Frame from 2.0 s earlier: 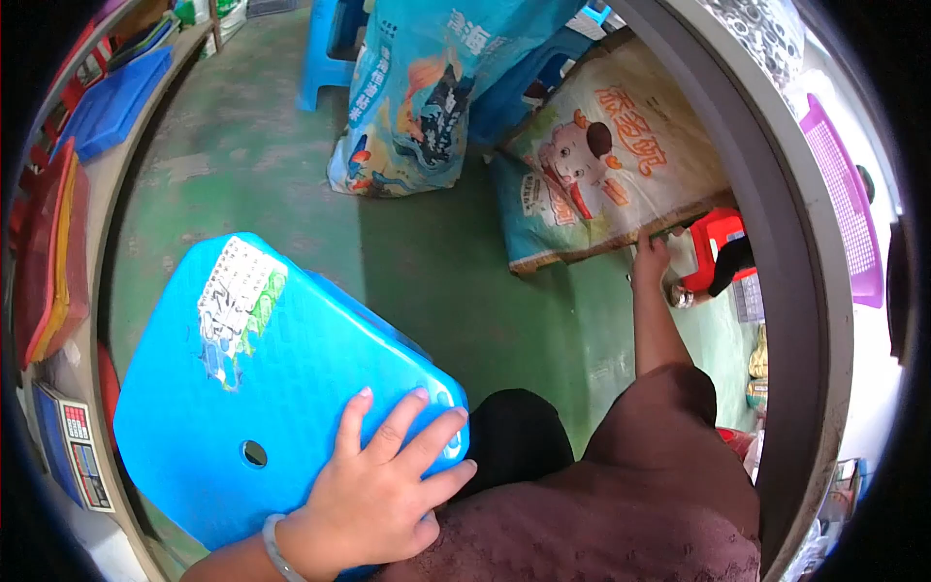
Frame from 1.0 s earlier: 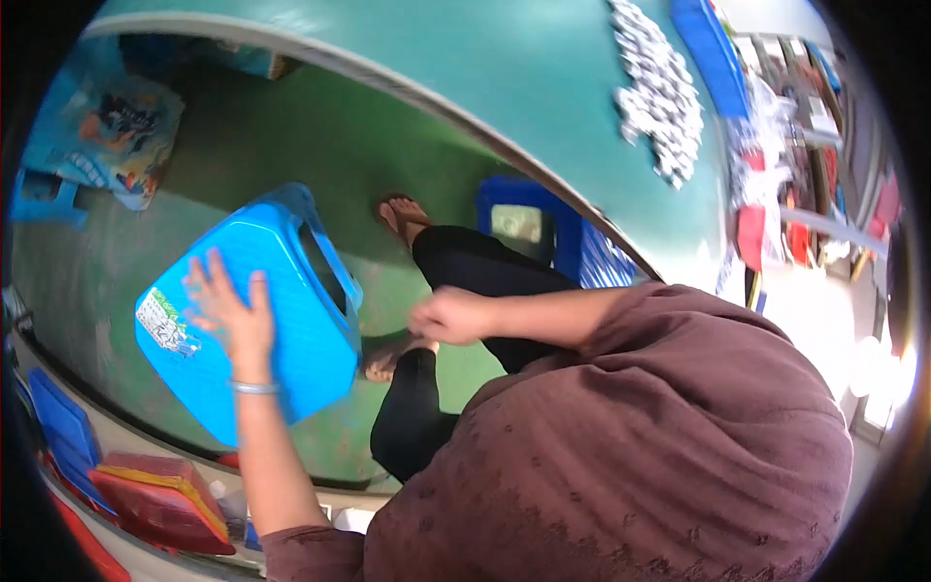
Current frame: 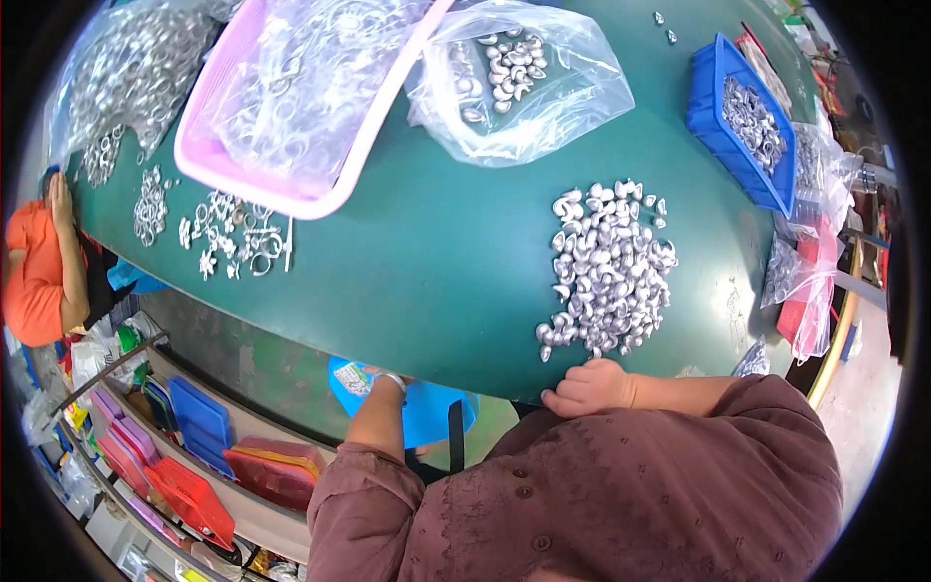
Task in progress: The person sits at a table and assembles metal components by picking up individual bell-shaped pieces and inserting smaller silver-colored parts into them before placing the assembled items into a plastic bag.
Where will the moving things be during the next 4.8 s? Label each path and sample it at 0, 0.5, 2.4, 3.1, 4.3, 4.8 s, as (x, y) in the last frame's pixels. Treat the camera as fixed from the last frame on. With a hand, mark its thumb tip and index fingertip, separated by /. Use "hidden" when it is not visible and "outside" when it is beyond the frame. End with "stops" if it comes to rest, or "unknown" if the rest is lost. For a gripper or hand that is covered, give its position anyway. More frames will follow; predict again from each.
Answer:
silver bell-shaped metal piece: hidden hidden (478, 308) (492, 265) (482, 257) (482, 255)
left hand: (424, 359)/(402, 329) (389, 331)/(376, 301) (320, 375)/(333, 364) (483, 271)/(490, 258) (470, 252)/(487, 244) (471, 254)/(482, 247)
right hand: (563, 395)/(551, 396) (554, 401)/(540, 389) (469, 321)/(473, 270) (493, 269)/(518, 231) (494, 275)/(495, 258) (496, 271)/(489, 261)

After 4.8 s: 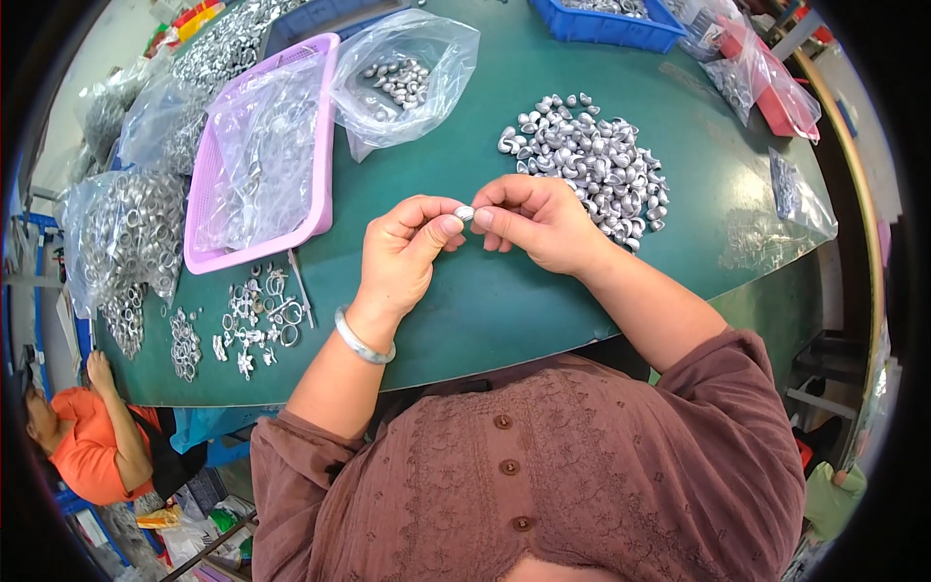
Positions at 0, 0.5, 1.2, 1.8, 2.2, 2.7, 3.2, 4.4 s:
left hand: (454, 216)/(462, 210) (452, 215)/(469, 202) (451, 214)/(463, 192) (454, 218)/(460, 182) (449, 214)/(463, 186) (446, 211)/(466, 194) (446, 211)/(465, 194) (438, 202)/(447, 219)
right hand: (481, 214)/(474, 216) (483, 210)/(475, 214) (483, 216)/(476, 216) (538, 152)/(534, 136) (512, 159)/(515, 146) (507, 165)/(507, 152) (498, 153)/(492, 136) (467, 216)/(456, 214)

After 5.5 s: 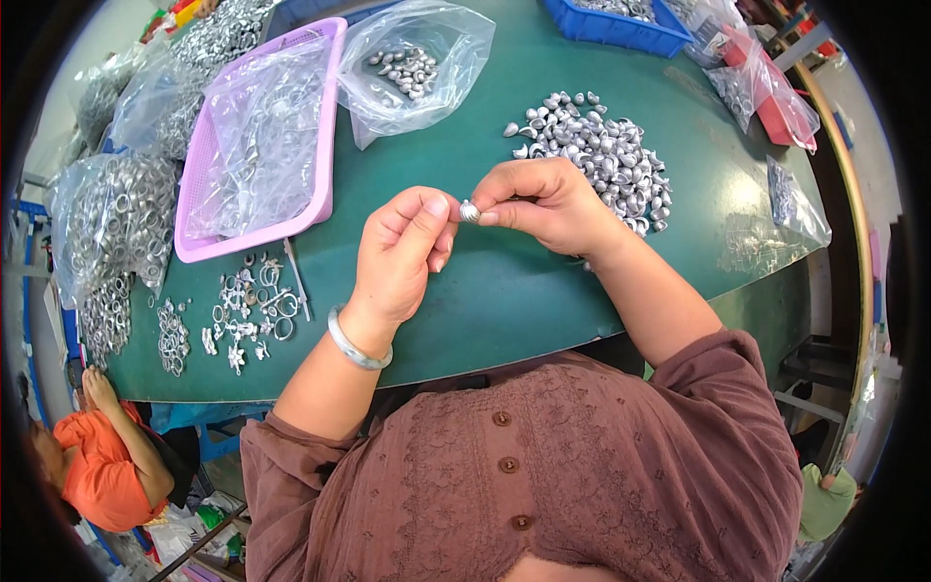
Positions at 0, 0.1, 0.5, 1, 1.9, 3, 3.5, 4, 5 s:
silver bell-shaped metal piece: (468, 212) (467, 210) (458, 210) (437, 223) hidden (446, 224) hidden hidden hidden
silver bell-shaped metal piece: hidden hidden hidden (475, 163) (460, 212) (458, 223) (461, 244) (457, 251) hidden
silver bell-shaped metal piece: hidden hidden hidden hidden hidden (518, 185) (488, 216) stops
left hand: (443, 199)/(459, 215) (453, 207)/(461, 214) (445, 199)/(450, 209) (436, 196)/(455, 187) (441, 193)/(454, 210) (438, 193)/(464, 197) (462, 210)/(478, 216) (466, 218)/(477, 220) (470, 222)/(476, 222)
right hand: (486, 218)/(479, 212) (486, 219)/(479, 212) (520, 126)/(521, 116) (486, 174)/(476, 156) (473, 220)/(461, 173) (528, 186)/(523, 171) (498, 225)/(494, 208) stops

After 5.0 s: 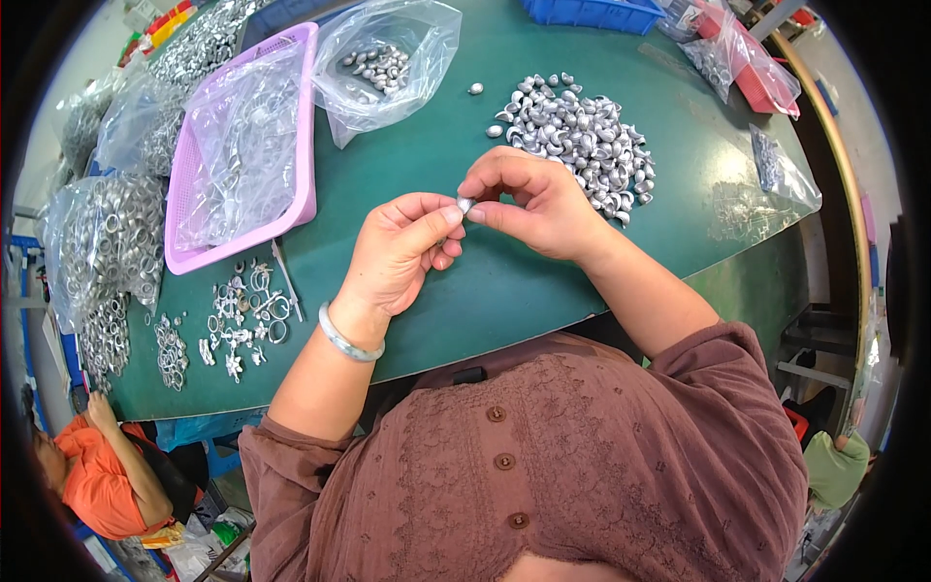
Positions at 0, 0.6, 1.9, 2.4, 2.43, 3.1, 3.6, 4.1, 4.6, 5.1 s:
silver bell-shaped metal piece: (464, 205) (466, 201) (444, 215) hidden hidden hidden hidden hidden hidden hidden
silver bell-shaped metal piece: hidden hidden (576, 240) (560, 227) (559, 226) (564, 200) (545, 206) (492, 223) (486, 235) (485, 236)
left hand: (452, 208)/(458, 209) (452, 211)/(459, 209) (432, 209)/(449, 200) (389, 297)/(375, 274) (386, 293)/(373, 272) (395, 56)/(392, 46) (509, 200)/(528, 151) (489, 238)/(497, 212) (484, 250)/(479, 230) (487, 249)/(481, 231)
right hand: (476, 214)/(471, 196) (472, 209)/(459, 188) (590, 252)/(585, 232) (566, 235)/(560, 217) (566, 234)/(560, 217) (580, 210)/(557, 196) (565, 210)/(538, 206) (516, 226)/(489, 229) (504, 229)/(479, 239) (509, 230)/(491, 233)

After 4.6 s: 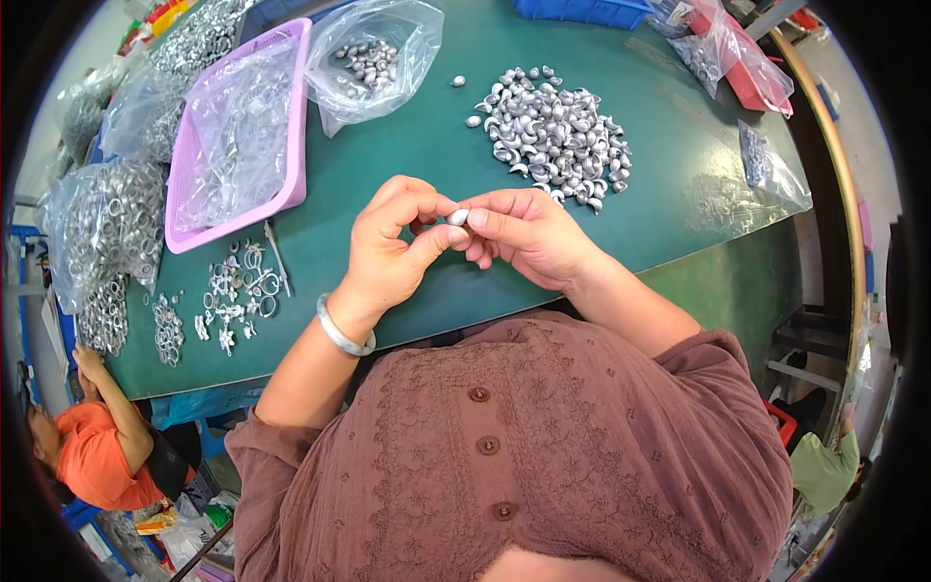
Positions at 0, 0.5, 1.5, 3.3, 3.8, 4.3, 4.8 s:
silver bell-shaped metal piece: (458, 217) (457, 218) (465, 215) (440, 204) (439, 210) (433, 207) (427, 204)
silver bell-shaped metal piece: hidden hidden hidden (498, 150) (491, 159) (470, 192) (471, 210)
left hand: (457, 231)/(452, 212) (459, 230)/(453, 214) (458, 228)/(466, 199) (440, 204)/(443, 187) (442, 205)/(448, 194) (441, 209)/(446, 199) (456, 225)/(454, 195)
right hand: (474, 212)/(452, 221) (478, 213)/(463, 215) (481, 219)/(471, 222) (522, 160)/(516, 157) (500, 153)/(497, 156) (491, 194)/(472, 191) (487, 216)/(480, 203)

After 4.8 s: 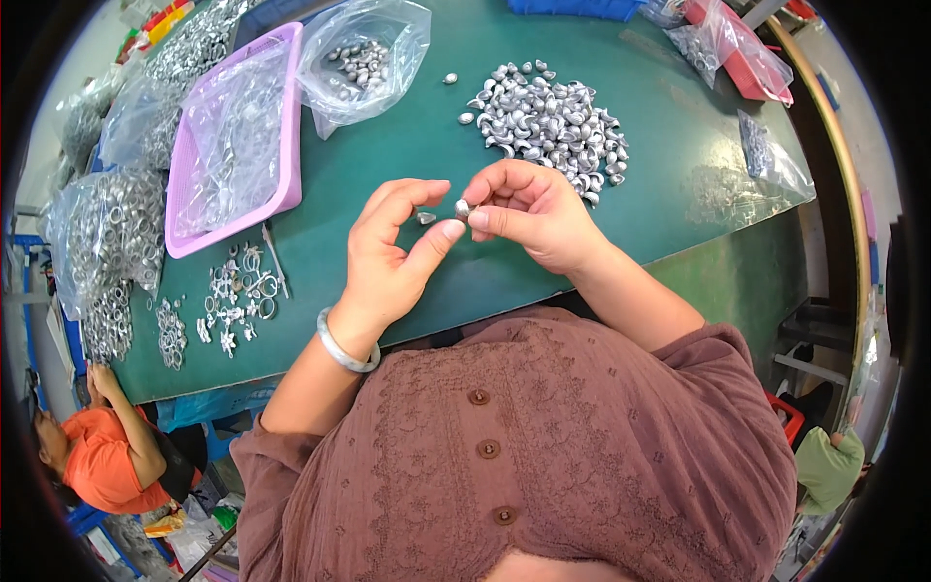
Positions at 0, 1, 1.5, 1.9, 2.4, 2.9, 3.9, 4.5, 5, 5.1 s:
silver bell-shaped metal piece: (463, 208) (442, 215) (444, 243) (458, 258) (459, 253) (460, 248) (475, 266) (464, 255) (454, 246) (454, 247)
silver bell-shaped metal piece: hidden hidden (527, 207) (516, 212) (488, 214) (472, 212) (483, 257) (473, 246) (464, 237) (464, 238)
silver bell-shaped metal piece: hidden hidden hidden hidden hidden hidden (530, 228) (501, 229) stops
left hand: (448, 223)/(445, 193) (424, 203)/(443, 221) (443, 220)/(458, 217) (470, 227)/(483, 220) (471, 207)/(484, 204) (459, 198)/(473, 218) (492, 220)/(509, 236) (493, 232)/(499, 225) (501, 243)/(498, 221) (501, 244)/(498, 222)
right hand: (479, 213)/(472, 200) (548, 174)/(541, 167) (534, 218)/(540, 209) (531, 211)/(522, 212) (509, 206)/(494, 211) (539, 212)/(525, 206) (540, 236)/(540, 222) (516, 240)/(518, 225) stops

